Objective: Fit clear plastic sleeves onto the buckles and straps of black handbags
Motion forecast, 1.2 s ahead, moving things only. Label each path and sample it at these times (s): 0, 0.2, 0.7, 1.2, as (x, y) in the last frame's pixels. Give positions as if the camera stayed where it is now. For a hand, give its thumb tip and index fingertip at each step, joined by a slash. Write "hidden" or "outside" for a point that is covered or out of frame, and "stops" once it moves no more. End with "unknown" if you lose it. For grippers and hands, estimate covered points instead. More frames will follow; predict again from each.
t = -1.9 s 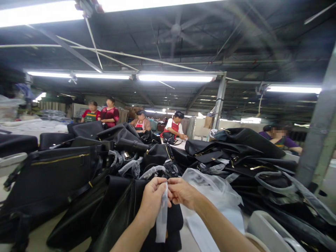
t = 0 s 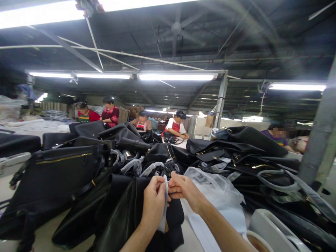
black leather handbag: (148, 218) (148, 219) (147, 220) (144, 230)
right hand: (170, 173)/(169, 185) (167, 181)/(170, 187) (165, 184)/(169, 191) (167, 180)/(167, 187)

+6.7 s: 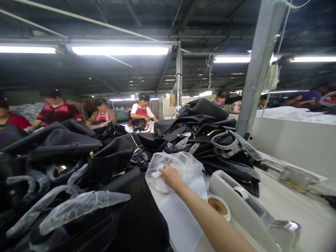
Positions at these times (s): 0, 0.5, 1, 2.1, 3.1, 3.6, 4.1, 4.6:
small clear plastic sleeve: hidden hidden (168, 179) outside outside outside outside outside
right hand: (161, 175)/(161, 174) (158, 175)/(161, 176) (166, 176)/(168, 184) outside outside outside outside outside

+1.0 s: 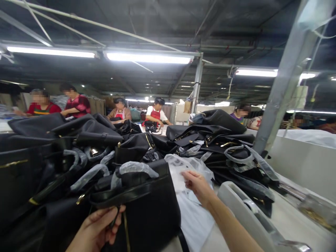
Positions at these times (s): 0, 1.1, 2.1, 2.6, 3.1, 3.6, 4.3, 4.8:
black leather handbag: hidden (141, 218) (140, 220) (139, 221) (136, 224) (137, 221) stops
small clear plastic sleeve: (182, 175) (120, 234) (117, 240) (113, 245) (109, 246) (109, 243) (109, 246) (113, 237)
right hand: (181, 172)/(181, 180) (118, 225)/(119, 222) (122, 228)/(121, 226) (115, 232)/(117, 230) (112, 228)/(115, 233) (110, 229)/(113, 233) (113, 229)/(115, 242) (114, 225)/(115, 238)

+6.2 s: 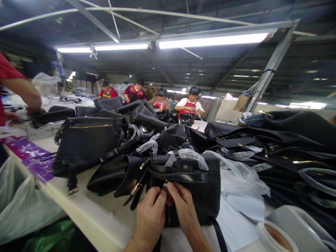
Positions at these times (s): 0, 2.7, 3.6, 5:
small clear plastic sleeve: (165, 190) (166, 193) (164, 198) (166, 202)
left hand: (162, 198)/(169, 191) (173, 188)/(169, 195) (168, 191)/(165, 203) (162, 194)/(163, 199)
right hand: (167, 183)/(166, 194) (198, 232)/(201, 244) (167, 188)/(168, 191) (164, 187)/(170, 195)

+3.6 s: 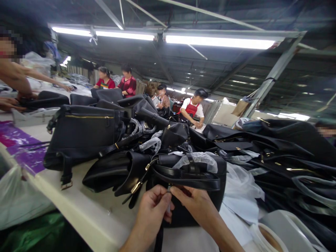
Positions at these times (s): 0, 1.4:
left hand: (175, 193)/(170, 204) (167, 195)/(167, 200)

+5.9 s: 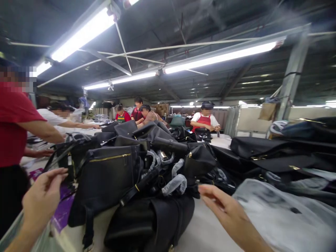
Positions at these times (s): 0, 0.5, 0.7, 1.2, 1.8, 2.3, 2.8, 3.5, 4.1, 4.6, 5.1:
black leather handbag with gold buckle: (150, 223) (165, 235) outside outside outside outside outside outside outside outside outside
right hand: (204, 195)/(197, 188) (197, 229)/(189, 231) outside outside outside outside unknown

